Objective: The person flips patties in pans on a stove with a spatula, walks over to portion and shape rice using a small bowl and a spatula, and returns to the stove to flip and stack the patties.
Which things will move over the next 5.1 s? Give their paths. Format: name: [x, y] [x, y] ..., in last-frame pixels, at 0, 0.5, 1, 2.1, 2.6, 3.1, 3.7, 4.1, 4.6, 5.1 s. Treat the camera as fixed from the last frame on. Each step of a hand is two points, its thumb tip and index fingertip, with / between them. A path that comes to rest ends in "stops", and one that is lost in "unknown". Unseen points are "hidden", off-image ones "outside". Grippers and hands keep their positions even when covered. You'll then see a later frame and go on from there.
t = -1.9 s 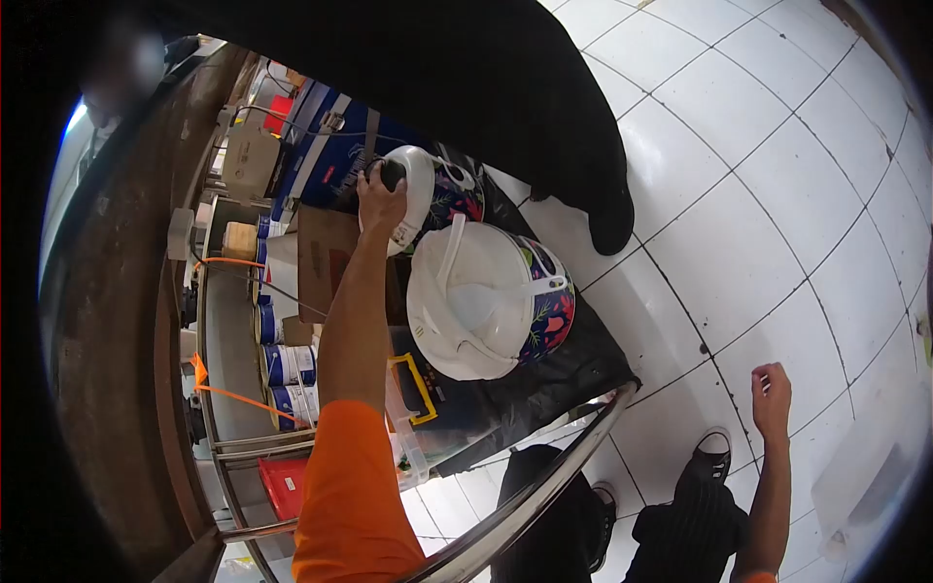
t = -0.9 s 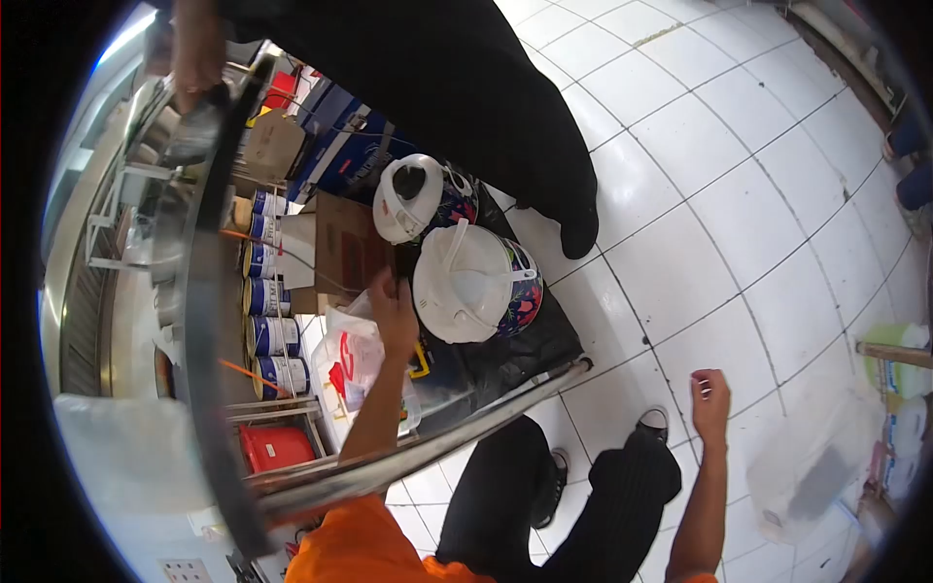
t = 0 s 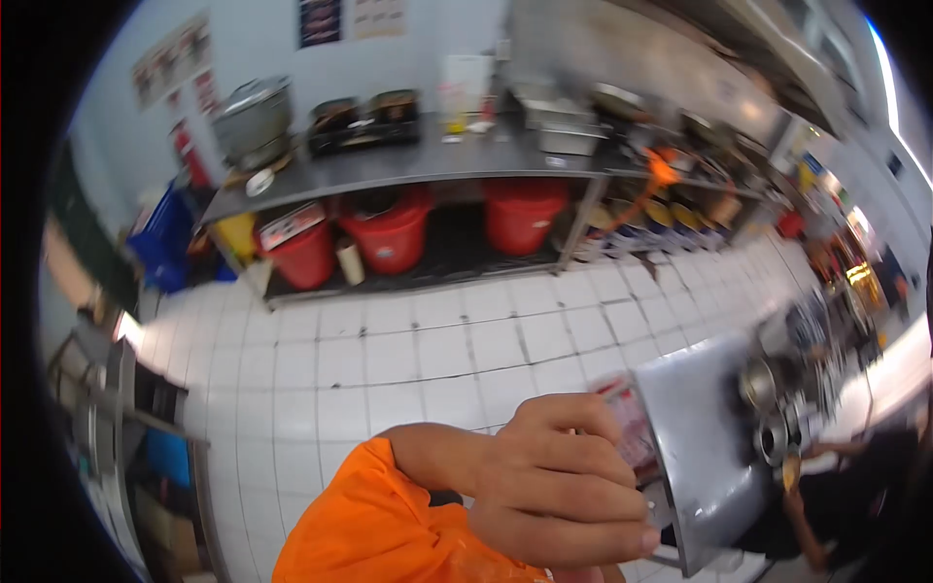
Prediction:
grey slotted spatula: hidden [370, 119] [370, 119] [372, 125] [349, 102] [339, 109] stops
left hand: outside/[644, 531] [189, 209]/[199, 183] [279, 247]/[278, 249] [322, 127]/[325, 131] [329, 119]/[331, 122] stops
right hand: [560, 498]/[558, 501] [483, 402]/[485, 406] [373, 232]/[375, 234] [352, 118]/[357, 113] [335, 86]/[335, 83] [328, 82]/[328, 85] [325, 83]/[326, 86] [325, 85]/[326, 87] [326, 88]/[327, 89] [325, 99]/[327, 96]

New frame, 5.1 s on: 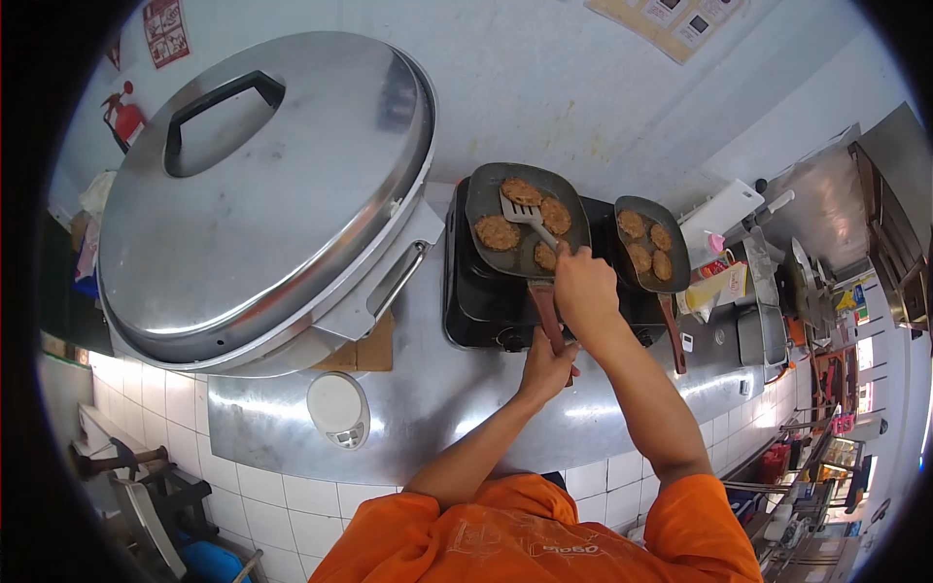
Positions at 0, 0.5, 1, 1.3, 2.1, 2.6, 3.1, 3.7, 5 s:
grey slotted spatula: [539, 227] [554, 208] [545, 226] [581, 246] [599, 222] [585, 237] [595, 243] [592, 229] [685, 266]
square grill pan with red-brown handle: [526, 220] [528, 222] [532, 221] [533, 222] [543, 224] [549, 227] [538, 224] stops
square grill pan with red-brown handle: [650, 245] [650, 245] [650, 245] [650, 245] [650, 245] [650, 245] [650, 245] [650, 245] [686, 255]
brown patty: [554, 216] [554, 216] [554, 216] [554, 216] [561, 218] [590, 219] [590, 219] [554, 215] [548, 217]
left hand: [578, 342]/[560, 332] [575, 345]/[559, 332] [576, 343]/[560, 332] [577, 345]/[563, 331] [570, 334]/[564, 325] [508, 351]/[523, 359] [573, 349]/[568, 352] [507, 352]/[523, 364] [642, 343]/[657, 342]
right hand: [569, 269]/[567, 245] [607, 266]/[596, 251] [607, 264]/[596, 245] [635, 256]/[632, 254] [643, 284]/[631, 271] [617, 286]/[612, 265] [627, 272]/[625, 271] [636, 289]/[623, 277] [704, 297]/[695, 282]

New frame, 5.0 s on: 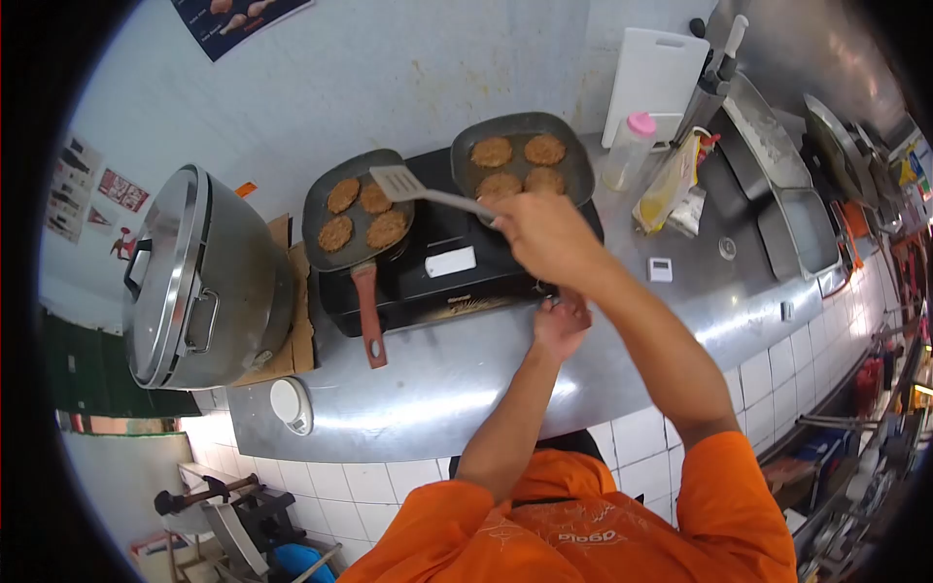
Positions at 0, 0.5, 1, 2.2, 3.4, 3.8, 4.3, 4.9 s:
grey slotted spatula: [432, 195] [575, 167] [589, 166] [550, 170] [544, 213] [544, 211] [542, 203] [496, 219]
square grill pan with red-brown handle: [522, 163] [531, 168] [539, 167] [472, 169] [488, 173] [468, 171] stops
brown patty: [544, 150] [544, 150] [544, 150] [529, 136] [526, 146] stops
brown patty: [545, 181] [545, 181] [545, 181] [545, 181] [545, 181] [522, 166] [490, 182] [490, 182]
brown patty: [499, 188] [499, 188] [499, 188] [499, 188] [499, 188] [499, 188] [499, 188] [467, 183]
left hand: [551, 292]/[566, 287] [550, 294]/[572, 298] [583, 283]/[587, 296] [589, 293]/[591, 306] [592, 299]/[587, 295] [592, 306]/[587, 298] [595, 310]/[588, 298] [595, 307]/[583, 291]
right hand: [504, 220]/[489, 204] [653, 182]/[636, 169] [634, 160]/[626, 158] [610, 221]/[606, 200] [613, 223]/[604, 213] [602, 280]/[601, 251] [594, 252]/[593, 242] [554, 279]/[546, 250]

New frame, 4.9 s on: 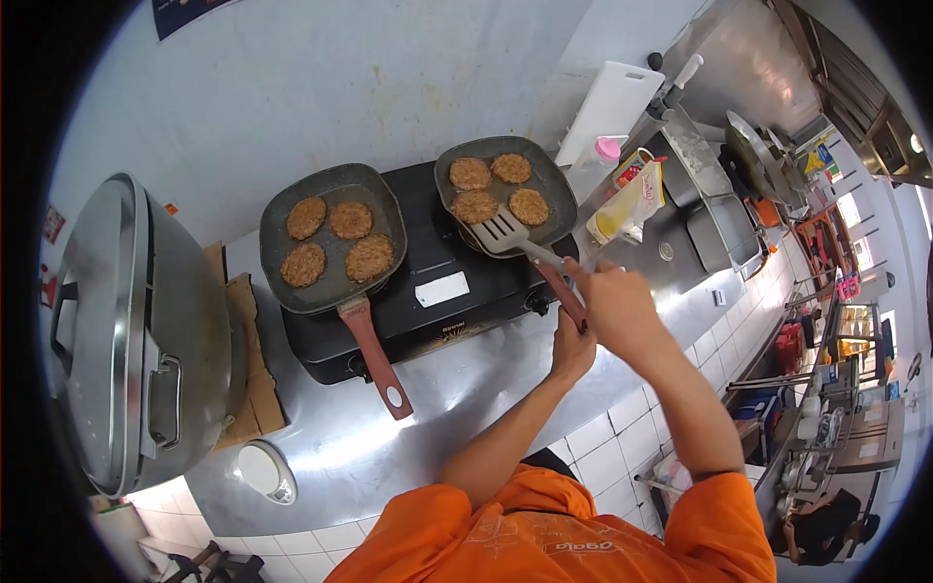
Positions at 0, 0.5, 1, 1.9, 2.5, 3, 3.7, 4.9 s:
grey slotted spatula: [525, 245] [536, 202] [512, 217] [504, 174] [522, 208] [506, 204] [559, 191] [572, 230]
square grill pan with red-brown handle: [504, 195] [496, 194] [492, 193] [497, 190] [501, 191] [503, 193] [503, 193] [532, 190]
brown patty: [469, 173] [469, 173] [469, 173] [460, 154] [463, 172] [467, 172] [513, 161] [513, 161]
brown patty: [474, 206] [490, 222] stops
right hand: [592, 298]/[578, 273] [623, 258]/[610, 245] [585, 230]/[574, 219] [566, 210]/[556, 198] [594, 238]/[581, 222] [555, 252]/[551, 228] [616, 204]/[611, 199] [628, 279]/[618, 254]

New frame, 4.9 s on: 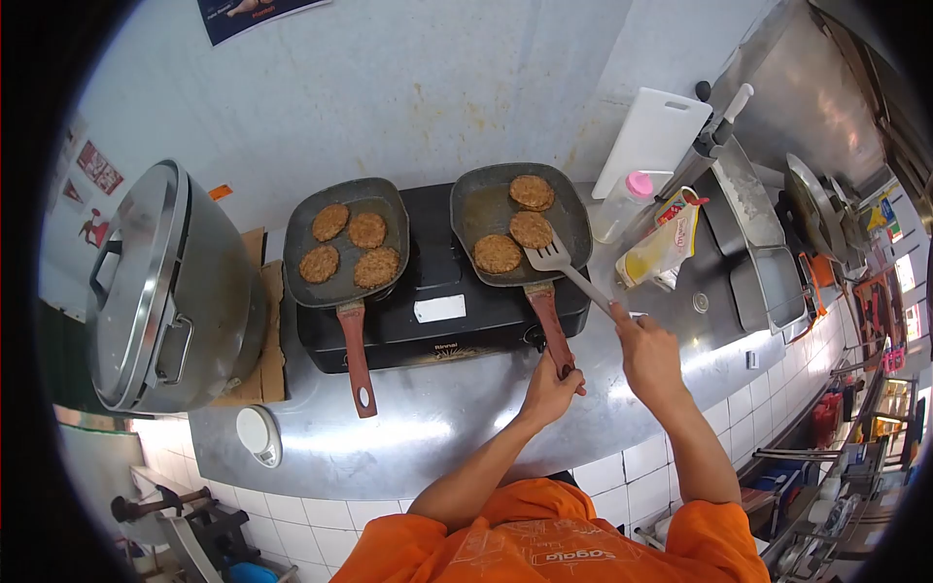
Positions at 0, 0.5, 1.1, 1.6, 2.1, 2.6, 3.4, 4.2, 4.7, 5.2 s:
grey slotted spatula: [569, 270] [581, 241] [546, 269] [515, 240] [566, 215] [572, 264] [563, 267] [556, 251] [555, 240] [556, 242]
brown patty: [531, 229] [520, 192] [520, 192] [520, 192] [520, 192] hidden hidden hidden hidden hidden
brown patty: [497, 254] [497, 254] [497, 254] [479, 200] [530, 175] [531, 191] [531, 191] [531, 191] [536, 186] [531, 168]
left hand: [575, 369]/[570, 355] [581, 369]/[572, 354] [582, 368]/[574, 353] [584, 368]/[574, 353] [585, 367]/[577, 353] [587, 362]/[577, 351] [532, 372]/[542, 380] [580, 352]/[574, 357] [574, 356]/[569, 361] [574, 358]/[567, 363]
right hand: [623, 330]/[616, 301] [647, 279]/[637, 259] [630, 281]/[619, 270] [566, 290]/[560, 266] [624, 271]/[620, 247] [649, 293]/[639, 275] [641, 300]/[633, 286] [596, 293]/[596, 287] [575, 282]/[586, 273] [582, 296]/[594, 287]

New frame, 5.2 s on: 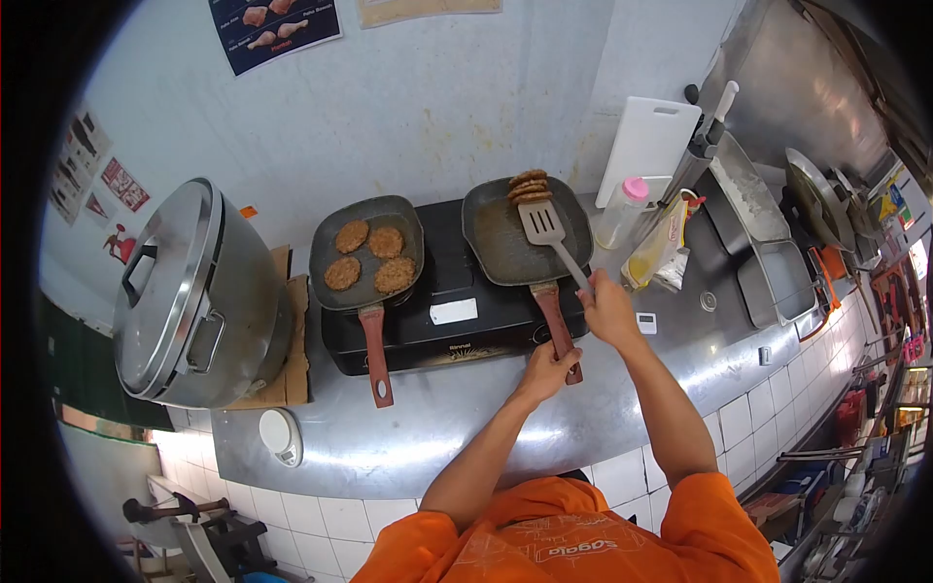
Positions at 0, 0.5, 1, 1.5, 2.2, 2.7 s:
grey slotted spatula: [555, 243] [552, 236] [550, 227] [564, 223] [571, 226] [560, 225]
brown patty: hidden [525, 197] [526, 187] [545, 180] hidden hidden
brown patty: [528, 178] [493, 185] [493, 185] [492, 193] [551, 187] [544, 186]
left hand: [578, 351]/[573, 358] [579, 351]/[571, 359] [494, 231]/[486, 229] [476, 185]/[469, 180] [533, 199]/[528, 188] [561, 331]/[545, 339]
right hand: [582, 292]/[594, 283] [587, 274]/[591, 263] [582, 268]/[593, 253] [591, 269]/[599, 259] [598, 277]/[601, 263] [588, 270]/[593, 257]

